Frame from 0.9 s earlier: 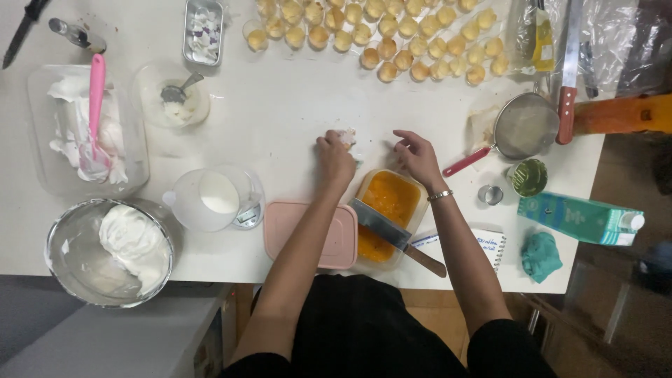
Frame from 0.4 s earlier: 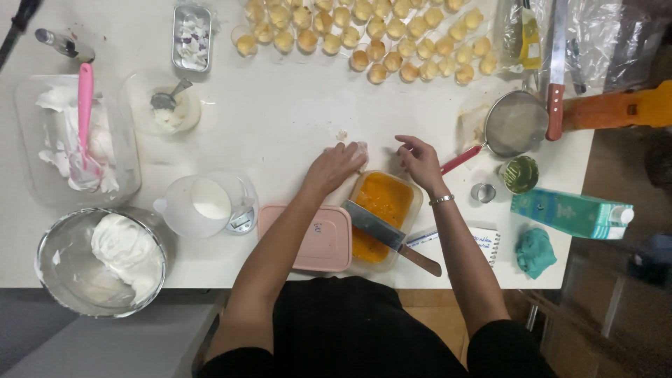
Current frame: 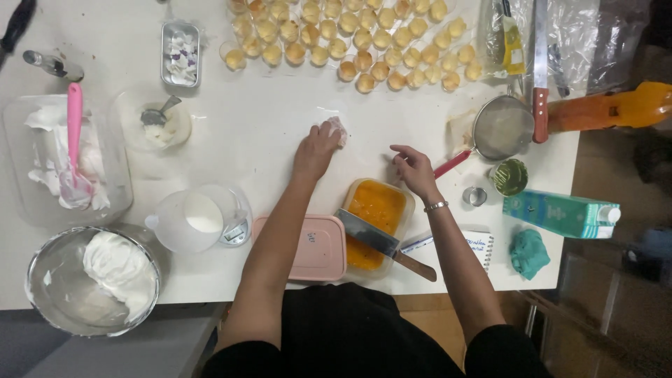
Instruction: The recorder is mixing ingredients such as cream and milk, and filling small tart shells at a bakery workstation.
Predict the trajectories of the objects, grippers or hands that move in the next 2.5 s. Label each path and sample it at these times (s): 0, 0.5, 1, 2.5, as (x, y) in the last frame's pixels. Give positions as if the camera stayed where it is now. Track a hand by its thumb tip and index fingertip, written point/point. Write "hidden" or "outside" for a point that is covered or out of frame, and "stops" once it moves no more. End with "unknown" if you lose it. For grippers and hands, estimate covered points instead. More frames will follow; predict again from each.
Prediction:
crumpled white paper tissue: (336, 129) (311, 113) (366, 119) (302, 101)
left hand: (330, 146)/(338, 135) (309, 131)/(303, 110) (360, 129)/(363, 114) (264, 169)/(266, 161)
right hand: (396, 158)/(391, 148) (392, 158)/(386, 147) (383, 147)/(383, 134) (313, 117)/(312, 93)

